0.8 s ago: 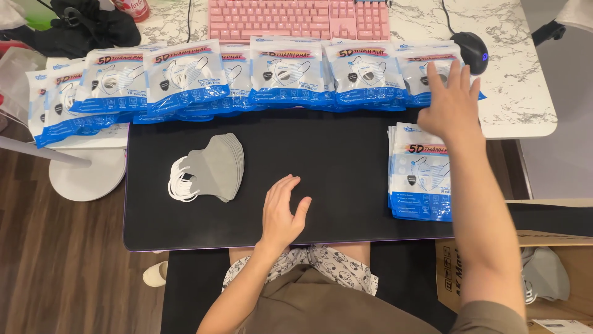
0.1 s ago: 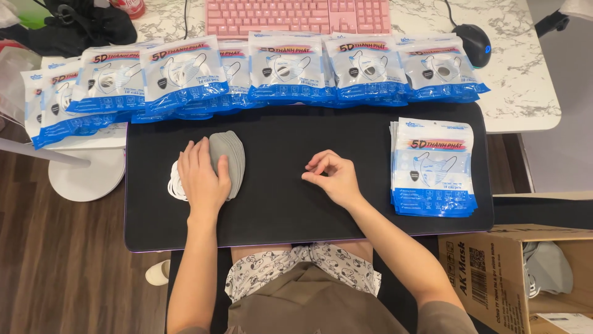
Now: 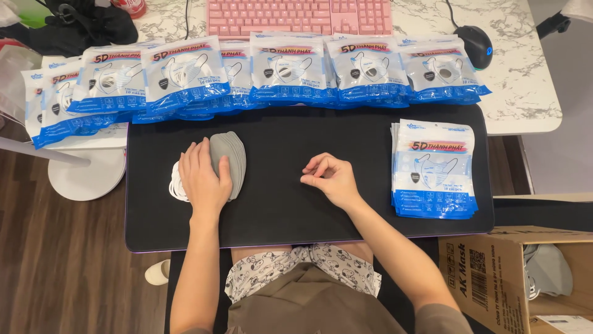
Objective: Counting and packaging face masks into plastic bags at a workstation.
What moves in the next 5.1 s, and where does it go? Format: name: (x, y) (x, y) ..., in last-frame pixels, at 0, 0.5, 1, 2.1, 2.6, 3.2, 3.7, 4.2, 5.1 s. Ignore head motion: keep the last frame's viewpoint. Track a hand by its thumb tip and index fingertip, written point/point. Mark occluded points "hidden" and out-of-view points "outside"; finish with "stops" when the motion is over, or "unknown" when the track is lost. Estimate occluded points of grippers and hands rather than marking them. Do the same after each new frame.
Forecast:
grey folded face mask: (220, 162) (220, 162) (219, 165) (311, 169) (310, 170) (310, 170) (308, 168) hidden hidden
grey folded face mask: hidden hidden hidden (221, 165) (221, 165) (221, 165) (231, 172) (313, 168) (313, 168)
left hand: (224, 156)/(206, 140) (222, 156)/(206, 143) (205, 159)/(203, 163) (225, 151)/(219, 138) (216, 153)/(210, 139) (216, 154)/(207, 145) (224, 164)/(223, 165) (308, 151)/(306, 142) (307, 152)/(304, 143)
right hand: (302, 179)/(316, 179) (316, 163)/(325, 171) (317, 165)/(329, 171) (319, 168)/(306, 142) (324, 174)/(305, 141) (318, 169)/(307, 145) (318, 161)/(307, 143) (330, 150)/(310, 147) (317, 163)/(309, 154)

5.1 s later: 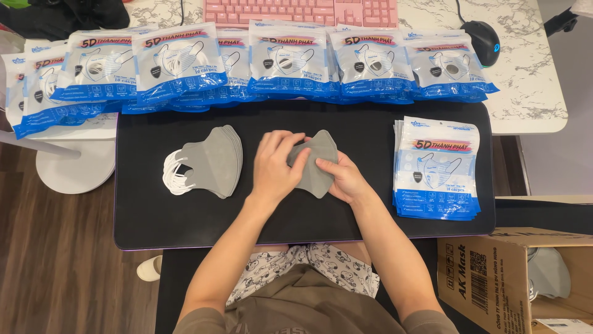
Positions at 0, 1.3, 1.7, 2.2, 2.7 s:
grey folded face mask: (209, 162) (209, 162) (215, 159) (233, 169) (315, 168)
left hand: (306, 147)/(303, 138) (212, 149)/(204, 136) (211, 149)/(205, 144) (220, 158)/(213, 156) (307, 149)/(309, 140)

